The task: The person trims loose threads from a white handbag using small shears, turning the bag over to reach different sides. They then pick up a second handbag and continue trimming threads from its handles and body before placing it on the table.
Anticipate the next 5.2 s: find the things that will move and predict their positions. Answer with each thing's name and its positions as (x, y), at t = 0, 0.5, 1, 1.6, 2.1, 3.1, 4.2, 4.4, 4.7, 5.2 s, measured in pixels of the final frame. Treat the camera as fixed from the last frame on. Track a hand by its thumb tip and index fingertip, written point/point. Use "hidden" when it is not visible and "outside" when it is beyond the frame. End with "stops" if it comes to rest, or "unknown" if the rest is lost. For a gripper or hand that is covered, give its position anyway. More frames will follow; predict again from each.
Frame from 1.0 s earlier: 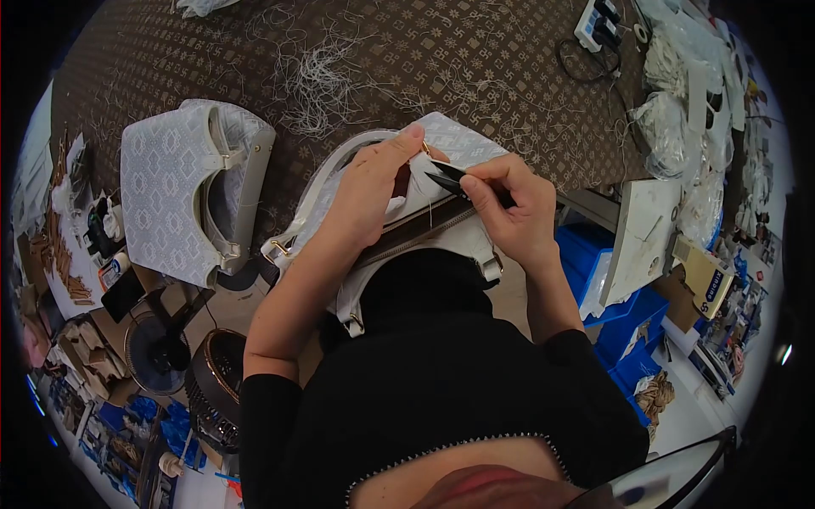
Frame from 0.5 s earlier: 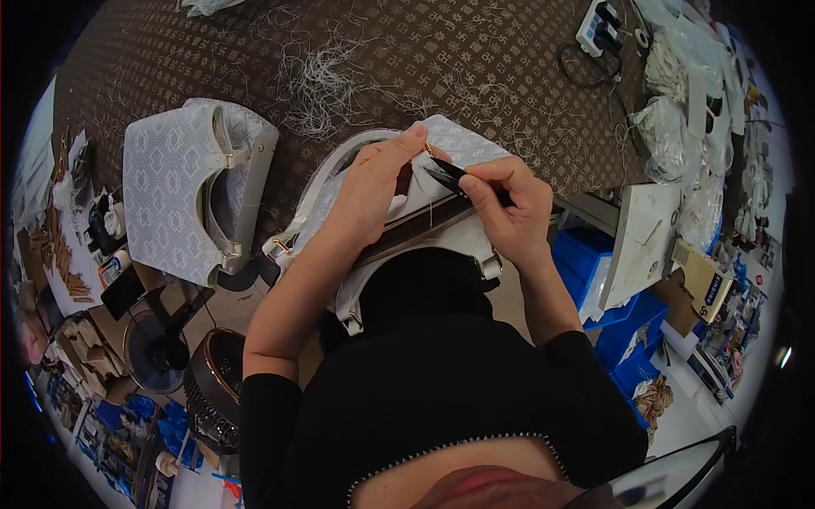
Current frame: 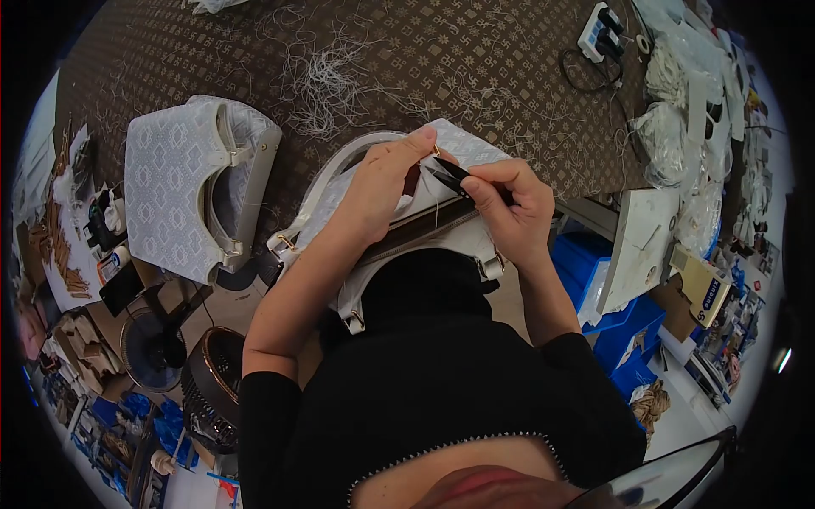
white handbag with maze pattern: (410, 211) (410, 215) (413, 211) (388, 195) (373, 173) (366, 216) (356, 192) (346, 192) (338, 196) (324, 200)
small black thread shears: (461, 179) (529, 188) (520, 201) (523, 119) (514, 79) (492, 181) (466, 212) (460, 215) (468, 209) (470, 207)
left hand: (428, 128)/(452, 165) (442, 136)/(464, 175) (448, 134)/(468, 173) (259, 140)/(255, 144) (299, 122)/(308, 9) (408, 249)/(425, 270) (445, 262)/(447, 259) (439, 272)/(432, 265) (299, 362)/(318, 362) (268, 304)/(261, 286)
right hand: (466, 182)/(472, 175) (537, 165)/(528, 158) (524, 219)/(510, 181) (506, 117)/(491, 119) (500, 77)/(485, 80) (477, 184)/(460, 180) (448, 226)/(435, 209) (439, 241)/(435, 211) (437, 238)/(437, 211) (438, 234)/(440, 210)

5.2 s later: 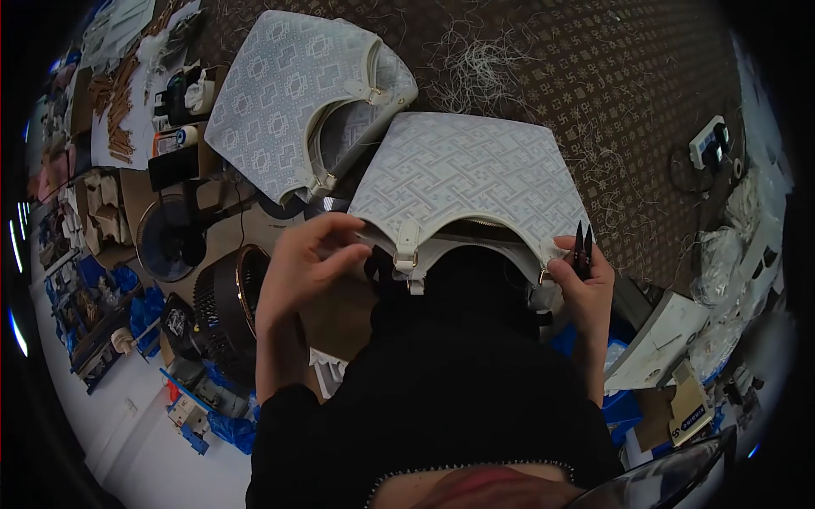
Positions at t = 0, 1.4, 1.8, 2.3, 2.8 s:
white handbag with maze pattern: (471, 185) (543, 164) (530, 181) stops
small black thread shears: (583, 252) (587, 202) (557, 243) (558, 263) (560, 261)
left hand: (368, 255)/(364, 233) (479, 217)/(484, 198) (487, 245)/(492, 227) (486, 257)/(495, 241) (495, 259)/(503, 242)
right hand: (549, 262)/(556, 242) (559, 202)/(550, 191) (528, 261)/(523, 249) (528, 280)/(523, 271) (535, 279)/(531, 275)

